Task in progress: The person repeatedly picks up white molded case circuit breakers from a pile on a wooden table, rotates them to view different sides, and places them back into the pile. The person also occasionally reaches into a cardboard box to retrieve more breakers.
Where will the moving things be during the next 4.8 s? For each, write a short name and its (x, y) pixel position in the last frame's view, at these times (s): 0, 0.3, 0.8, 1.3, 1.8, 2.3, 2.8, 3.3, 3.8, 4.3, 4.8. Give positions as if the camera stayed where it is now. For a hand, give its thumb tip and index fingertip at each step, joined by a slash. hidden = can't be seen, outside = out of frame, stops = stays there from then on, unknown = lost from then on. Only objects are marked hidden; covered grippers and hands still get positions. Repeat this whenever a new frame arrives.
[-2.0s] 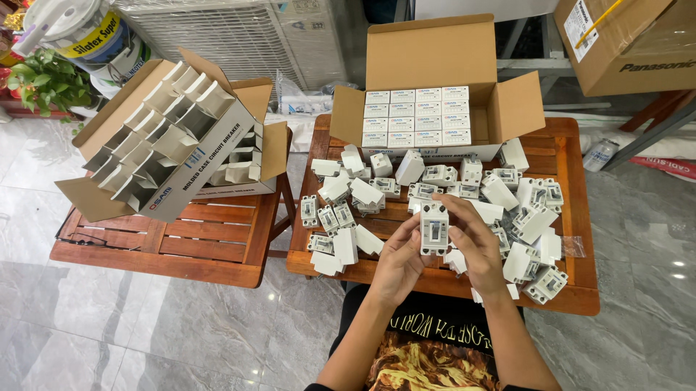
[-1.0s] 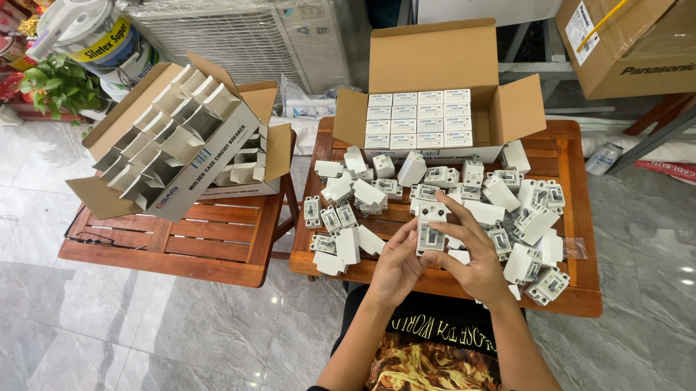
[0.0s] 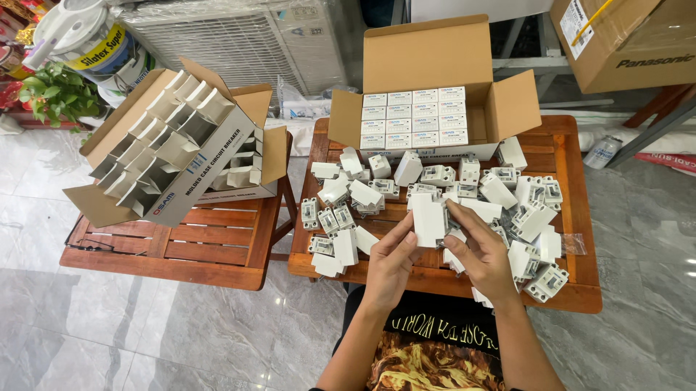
white circuit breaker: (430, 220) (432, 219) (432, 220) (436, 220) (449, 221) (446, 223) (440, 229) (444, 227) (446, 230) (447, 234) (454, 233)
left hand: (413, 236)/(412, 212) (413, 238)/(415, 212) (415, 241)/(413, 212) (425, 245)/(416, 213) (448, 259)/(417, 208) (445, 258)/(425, 214) (445, 258)/(422, 212) (444, 256)/(418, 211) (443, 256)/(425, 215) (447, 261)/(423, 215) (452, 264)/(437, 221)
right hand: (447, 240)/(449, 205) (450, 238)/(452, 204) (452, 240)/(451, 204) (452, 239)/(449, 203) (467, 234)/(460, 201) (466, 234)/(460, 203) (460, 240)/(454, 204) (456, 252)/(446, 210) (463, 234)/(447, 210) (469, 232)/(451, 212) (471, 228)/(447, 216)

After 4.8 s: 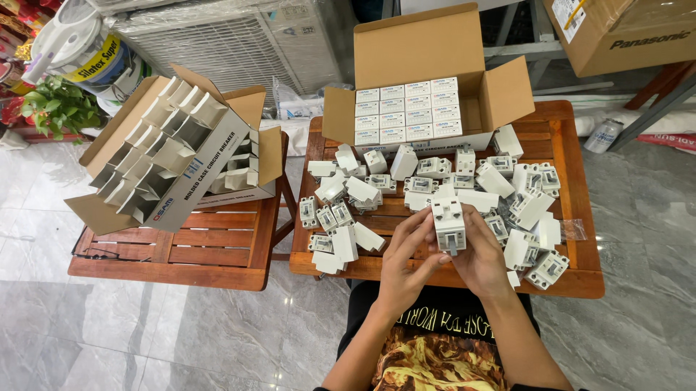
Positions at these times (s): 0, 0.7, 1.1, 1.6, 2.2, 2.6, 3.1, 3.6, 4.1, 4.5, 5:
white circuit breaker: (448, 225) (455, 249) (427, 235) (417, 228) (430, 225) (416, 234) (410, 237) (416, 231) (419, 231) (420, 232) (430, 226)
small white product box: (137, 207) (137, 207) (137, 207) (137, 207) (137, 207) (137, 207) (137, 207) (137, 207) (138, 212) (128, 209) (183, 180)
left hand: (447, 256)/(430, 213) (457, 263)/(448, 228) (429, 253)/(399, 203) (393, 226)/(411, 220) (414, 236)/(401, 220) (412, 243)/(396, 216) (190, 210)/(181, 200) (134, 212)/(116, 192) (138, 216)/(120, 201) (108, 216)/(117, 208) (174, 172)/(169, 170)
right hand: (465, 218)/(441, 208) (465, 217)/(455, 227) (458, 228)/(441, 226) (445, 239)/(438, 231) (435, 241)/(434, 214) (416, 261)/(417, 224) (407, 253)/(413, 226) (415, 246)/(420, 222) (416, 246)/(422, 221) (417, 248)/(423, 221) (428, 241)/(435, 215)

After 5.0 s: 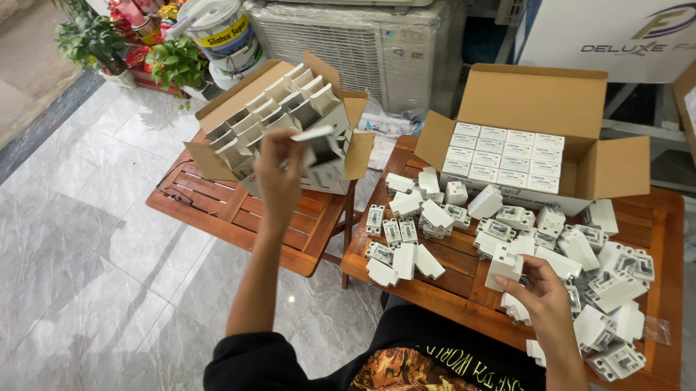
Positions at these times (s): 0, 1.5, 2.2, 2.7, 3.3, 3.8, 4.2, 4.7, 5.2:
white circuit breaker: (505, 268) (478, 281) (476, 283) (476, 287) hidden hidden hidden hidden hidden
small white product box: (310, 149) (479, 274) (479, 276) (479, 282) (481, 284) (480, 285) (499, 276) (598, 151) (585, 143)
left hand: (297, 140)/(294, 137) (462, 269)/(479, 266) (474, 281)/(482, 266) (472, 283)/(465, 273) (475, 291)/(483, 282) (472, 299)/(479, 294) (487, 287)/(494, 251) (558, 173)/(554, 151) (558, 173)/(548, 152)
right hand: (500, 282)/(513, 259) (475, 295)/(485, 272) (481, 295)/(486, 292) (496, 294)/(497, 280) (489, 290)/(487, 281) (488, 301)/(487, 293) (501, 289)/(503, 267) (603, 155)/(618, 133) (583, 144)/(592, 128)

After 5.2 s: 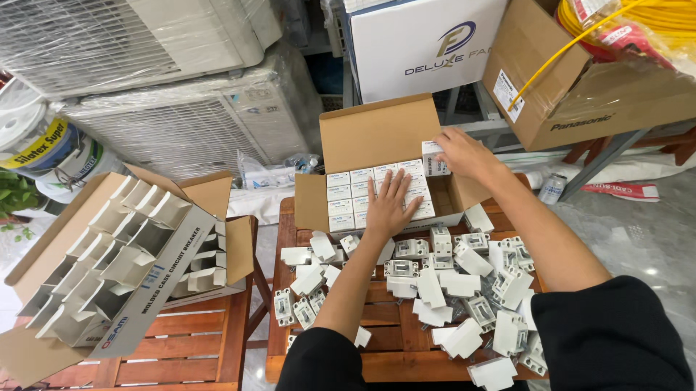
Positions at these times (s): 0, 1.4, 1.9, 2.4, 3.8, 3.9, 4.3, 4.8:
small white product box: (435, 157) (427, 169) (432, 181) stops
white circuit breaker: (431, 287) (431, 287) (431, 287) (424, 298) (399, 346) (397, 349) (398, 354) (393, 349)
left hand: (424, 197)/(410, 177) (417, 200)/(405, 179) (410, 220)/(402, 197) outside/(392, 360) (388, 348)/(391, 313) (382, 347)/(393, 313) (377, 337)/(403, 317) (372, 333)/(396, 313)
right hand: (434, 159)/(435, 143) (424, 179)/(426, 158) (428, 220)/(434, 192) (430, 323)/(414, 276) (405, 379)/(404, 340) (394, 381)/(403, 345) (406, 376)/(409, 342) (412, 361)/(406, 338)

